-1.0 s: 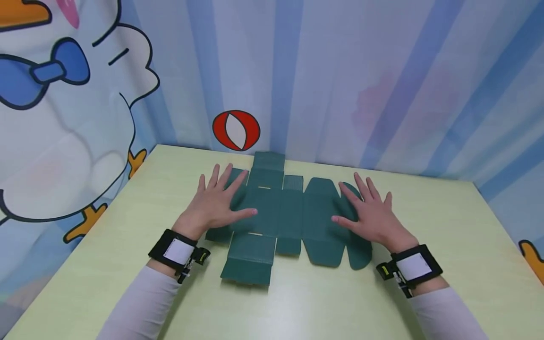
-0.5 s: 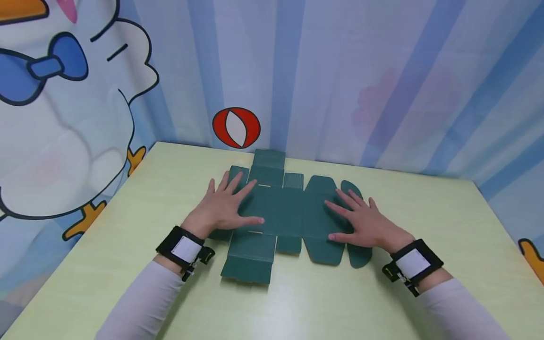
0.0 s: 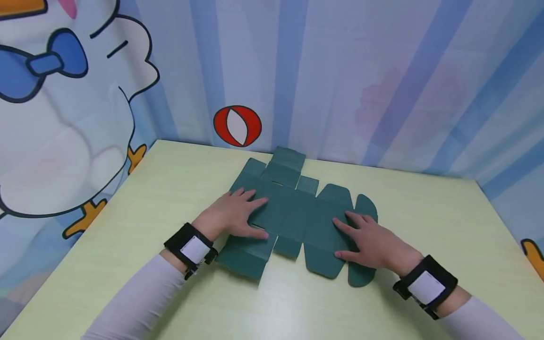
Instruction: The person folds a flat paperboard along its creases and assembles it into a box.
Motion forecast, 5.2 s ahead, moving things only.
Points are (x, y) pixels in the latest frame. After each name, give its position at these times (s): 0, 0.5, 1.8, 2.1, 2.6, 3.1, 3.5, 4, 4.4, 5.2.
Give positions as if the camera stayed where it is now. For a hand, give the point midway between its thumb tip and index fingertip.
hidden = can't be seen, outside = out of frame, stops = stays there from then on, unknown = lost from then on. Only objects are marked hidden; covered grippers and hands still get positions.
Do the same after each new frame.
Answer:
dark green paperboard box blank: (294, 216) (307, 219) (311, 228) (315, 226) (316, 224) (315, 224) (315, 223) (317, 221) (317, 218) (313, 209)
left hand: (267, 214) (266, 232) (278, 201) (302, 229) unknown
right hand: (329, 232) (336, 247) (334, 244) (335, 238) (337, 179) (332, 171) (335, 167) (337, 165) (339, 166) (336, 170)

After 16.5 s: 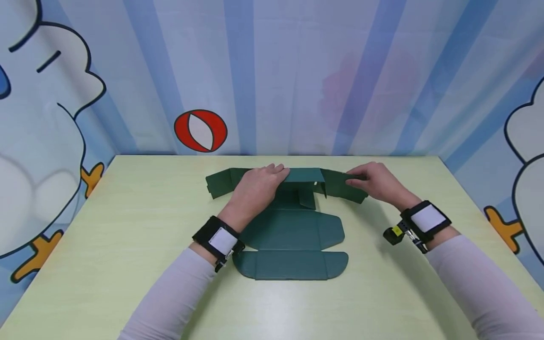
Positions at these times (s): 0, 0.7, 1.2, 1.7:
right hand: (340, 179) (336, 190) (337, 198) (334, 197)

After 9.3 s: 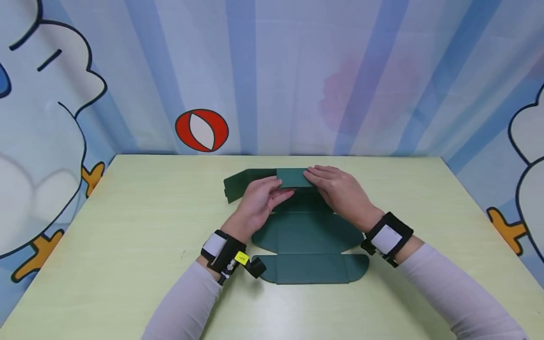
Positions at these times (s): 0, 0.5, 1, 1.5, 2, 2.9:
left hand: (282, 178) (266, 187) (262, 199) (270, 191) (280, 200) unknown

